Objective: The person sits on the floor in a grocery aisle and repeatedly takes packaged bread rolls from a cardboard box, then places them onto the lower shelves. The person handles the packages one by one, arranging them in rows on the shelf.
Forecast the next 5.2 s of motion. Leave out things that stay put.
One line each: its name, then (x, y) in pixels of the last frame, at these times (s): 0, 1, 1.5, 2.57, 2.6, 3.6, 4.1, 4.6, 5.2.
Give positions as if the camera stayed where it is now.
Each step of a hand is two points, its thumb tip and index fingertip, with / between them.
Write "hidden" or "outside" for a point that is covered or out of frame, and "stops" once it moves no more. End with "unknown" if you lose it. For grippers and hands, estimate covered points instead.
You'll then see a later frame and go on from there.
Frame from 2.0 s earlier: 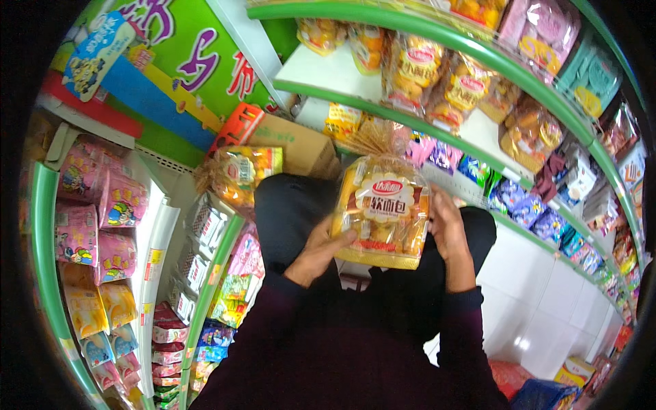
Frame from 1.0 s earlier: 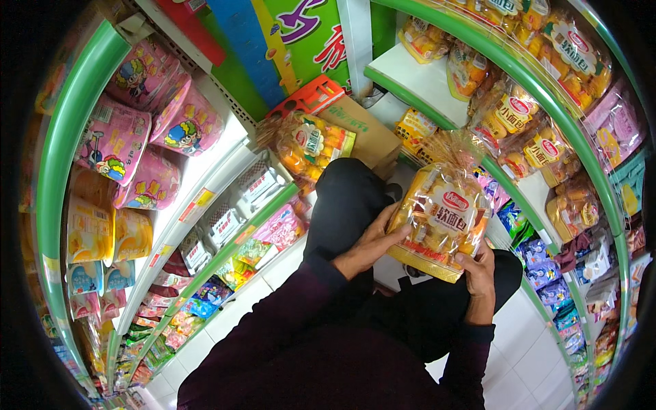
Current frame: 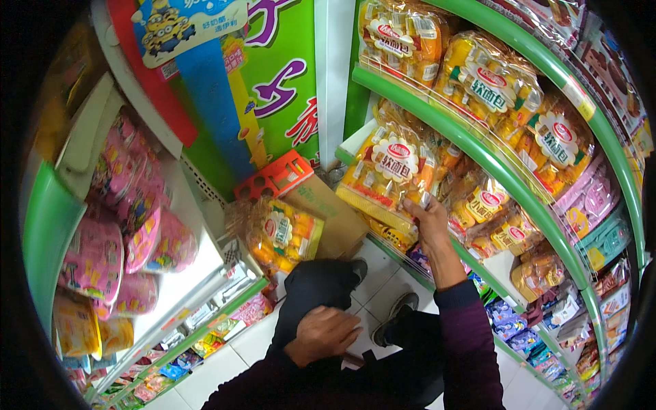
yellow-trimmed bag of bread rolls: (392, 169) (382, 117) (385, 122) stops
green-trimmed bag of bread rolls: (284, 234) (284, 234) (284, 234) (296, 233) (301, 232) (433, 342) (422, 341) (417, 339) (445, 276)
left hand: (358, 329)/(358, 322) (358, 343)/(359, 331) (336, 312)/(331, 300) (301, 241)/(295, 234) (309, 240)/(302, 233) (412, 310)/(406, 266) (411, 286)/(410, 277) (403, 286)/(404, 281) (397, 255)/(386, 235)
right hand: (405, 200)/(408, 190) (382, 140)/(401, 134) (401, 262)/(401, 248) (428, 320)/(428, 312) (430, 321)/(430, 313) (433, 351)/(450, 316) (430, 353)/(441, 318) (427, 354)/(437, 334) (446, 301)/(460, 288)

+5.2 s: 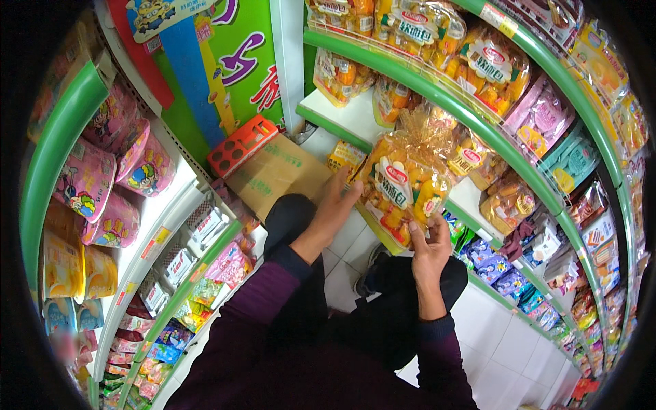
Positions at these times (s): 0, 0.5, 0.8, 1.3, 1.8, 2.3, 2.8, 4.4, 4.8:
green-trimmed bag of bread rolls: (402, 190) (375, 123) (371, 109) (379, 103) (384, 108) (379, 100) (379, 104) stops
left hand: (357, 183)/(347, 171) (349, 147)/(343, 147) (365, 134)/(349, 131) (381, 137)/(365, 108) (386, 141)/(375, 105) (398, 132)/(399, 97) (386, 137)/(390, 106) (350, 272)/(357, 253) (331, 248)/(318, 211)
right hand: (412, 224)/(425, 212) (392, 142)/(395, 142) (389, 128)/(397, 125) (394, 128)/(402, 121) (368, 178)/(375, 152) (380, 257)/(382, 245) (358, 266)/(359, 254) (381, 277)/(385, 269) (372, 269)/(371, 263)

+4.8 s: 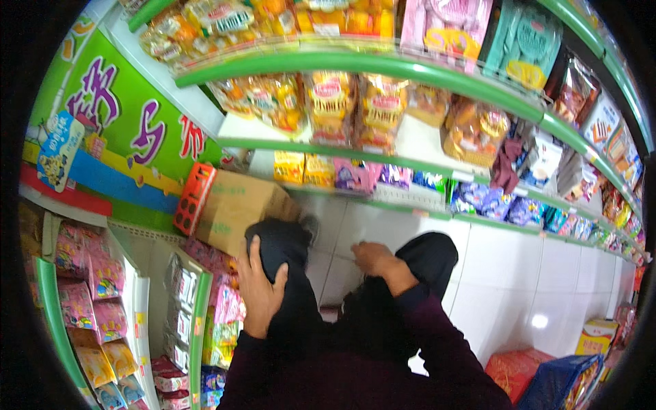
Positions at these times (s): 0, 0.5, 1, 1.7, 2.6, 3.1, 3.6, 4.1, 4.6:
left hand: (284, 266)/(255, 238) (307, 252)/(281, 221) (327, 234)/(306, 202) (358, 240)/(345, 207) (358, 242)/(345, 209) (355, 243)/(343, 210) (361, 242)/(349, 211) (354, 237)/(344, 214) (359, 248)/(353, 222)
right hand: (356, 258)/(355, 252) (348, 256)/(346, 245) (380, 255)/(380, 245) (445, 240)/(454, 225) (397, 361)/(395, 371) (444, 226)/(442, 210) (466, 253)/(468, 245) (463, 248)/(465, 241) (461, 253)/(462, 247)

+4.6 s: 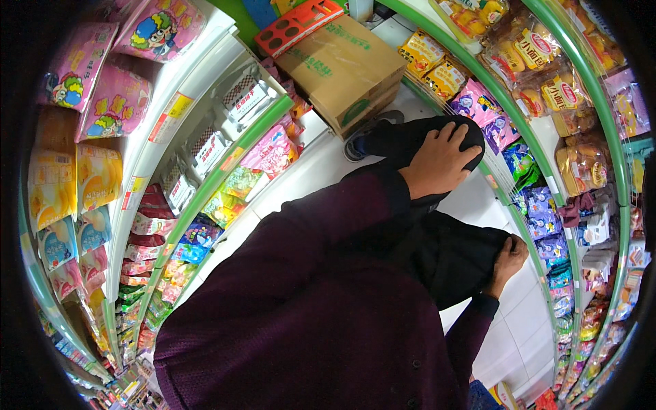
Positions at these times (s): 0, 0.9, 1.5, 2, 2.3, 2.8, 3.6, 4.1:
left hand: (465, 174)/(479, 148) (457, 178)/(471, 156) (456, 172)/(454, 160) (449, 157)/(441, 147) (464, 141)/(468, 114) (569, 100)/(571, 58) unknown
right hand: (510, 240)/(513, 236) (513, 230)/(515, 228) (509, 232)/(511, 231) (500, 228)/(502, 227) (496, 225)/(500, 223) (497, 229)/(500, 228) stops

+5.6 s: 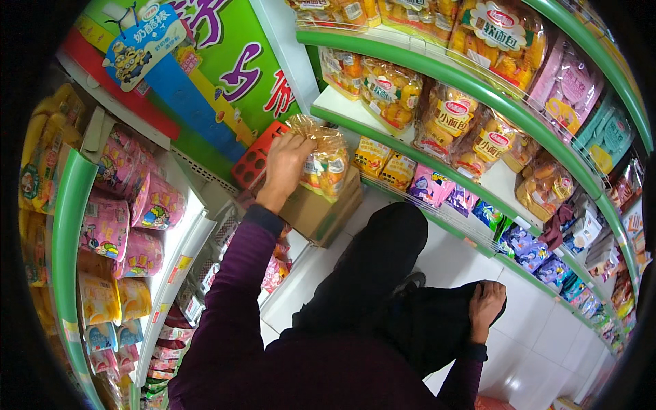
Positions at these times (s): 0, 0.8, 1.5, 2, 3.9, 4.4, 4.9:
bag of orange bread rolls: (499, 36) (499, 36) (499, 36) (498, 44) (423, 270) (426, 239) (427, 236)
left hand: (304, 154)/(312, 147) (315, 164)/(317, 143) (481, 55)/(451, 13) (502, 10)/outside (408, 267)/(413, 244) (457, 333)/(466, 329) (477, 369)/(490, 377)
right hand: (480, 287)/(483, 285) (478, 288)/(481, 287) (477, 289)/(481, 289) (477, 289)/(480, 287) (424, 290)/(447, 265) (433, 251)/(443, 240) (430, 246)/(447, 236)

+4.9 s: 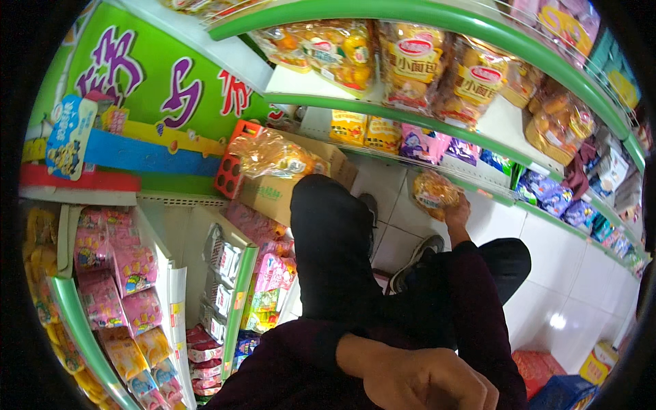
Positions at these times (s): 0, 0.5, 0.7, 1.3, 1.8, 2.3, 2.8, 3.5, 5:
green-trimmed bag of bread rolls: outside outside outside outside outside outside outside outside (291, 181)
left hand: outside outside outside (307, 238)/(303, 231) (294, 202)/(281, 197) (298, 200)/(284, 196) (304, 201)/(289, 198) stops
right hand: (441, 203)/(458, 188) (454, 196)/(473, 193) (457, 200)/(475, 193) (455, 227)/(460, 215) (477, 199)/(484, 180) outside outside (392, 1)/outside (292, 204)/(300, 183)

